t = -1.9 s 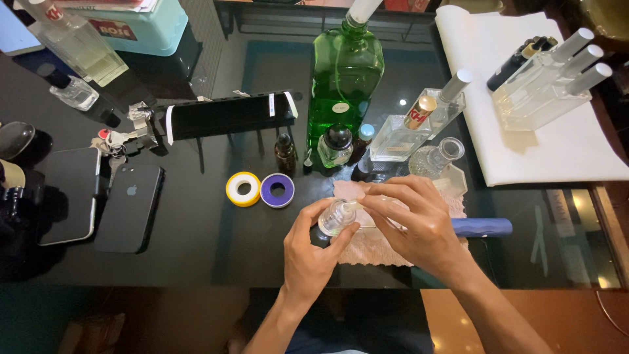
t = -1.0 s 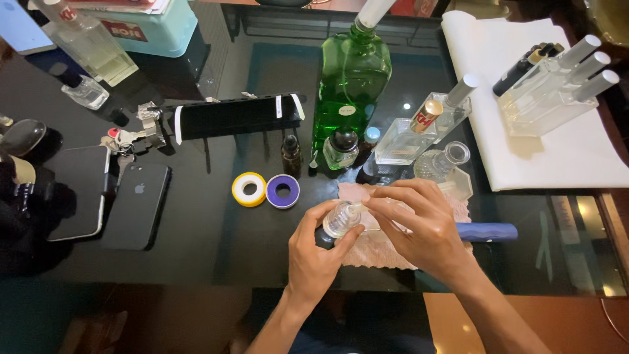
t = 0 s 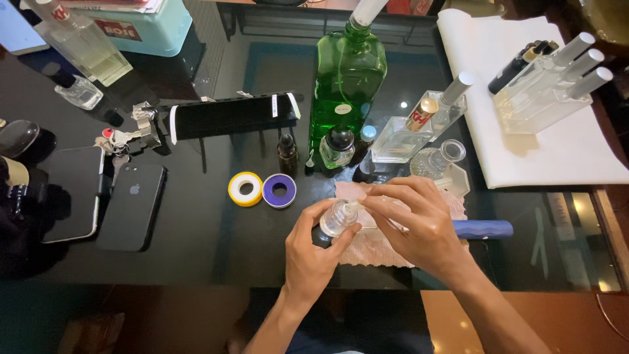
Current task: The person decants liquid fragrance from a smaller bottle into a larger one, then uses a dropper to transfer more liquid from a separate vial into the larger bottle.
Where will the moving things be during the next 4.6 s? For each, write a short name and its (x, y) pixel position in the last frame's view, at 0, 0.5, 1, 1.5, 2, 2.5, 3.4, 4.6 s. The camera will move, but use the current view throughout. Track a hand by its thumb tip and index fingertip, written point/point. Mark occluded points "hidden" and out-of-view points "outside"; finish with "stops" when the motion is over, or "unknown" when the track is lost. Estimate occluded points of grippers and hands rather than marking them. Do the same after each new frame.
small round clear glass bottle: (338, 218) (338, 218) (337, 218) (338, 217) (337, 217) (334, 216) (316, 188) (318, 187)
plastic graduated cylinder with hexagonal base: (403, 200) (403, 198) (402, 198) (405, 195) (409, 183) (404, 182) (400, 192) (324, 211)
left hand: (358, 228)/(335, 203) (356, 228)/(335, 203) (358, 228)/(335, 203) (358, 228)/(335, 203) (356, 228)/(334, 203) (352, 227)/(332, 200) (325, 201)/(306, 172) (333, 232)/(313, 200)
right hand: (369, 205)/(363, 202) (369, 205)/(363, 204) (370, 205)/(364, 204) (371, 205)/(366, 205) (371, 200)/(360, 200) (376, 198)/(352, 199) (401, 189)/(435, 167) (404, 150)/(421, 112)

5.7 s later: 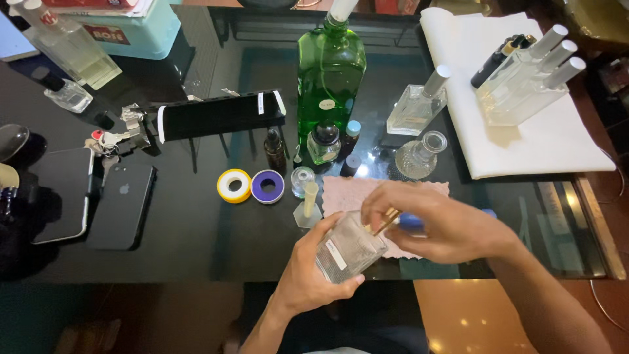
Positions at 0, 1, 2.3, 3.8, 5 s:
plastic graduated cylinder with hexagonal base: (310, 202) (310, 202) (310, 202) (306, 206) (340, 250)
square clear glass perfume bottle: (349, 247) (349, 245) (345, 246) (425, 199) (390, 193)
gold spray cap with dip tube: (387, 219) (405, 201) (428, 180) (368, 161) (368, 161)
left hand: (359, 279)/(346, 216) (362, 271)/(340, 211) (360, 272)/(334, 212) (318, 213)/(306, 182) (339, 236)/(351, 220)
right hand: (377, 235)/(376, 232) (405, 216)/(399, 189) (434, 186)/(447, 177) (412, 214)/(430, 195) (403, 205)/(386, 179)

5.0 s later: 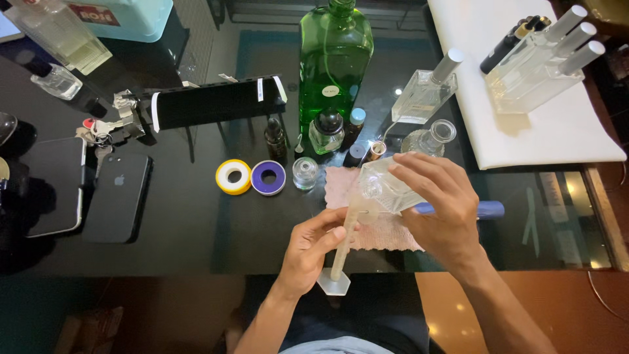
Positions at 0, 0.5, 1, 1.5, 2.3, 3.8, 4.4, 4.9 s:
right hand: (410, 198)/(394, 171) (410, 192)/(392, 171) (413, 190)/(392, 175) (422, 192)/(392, 176) stops

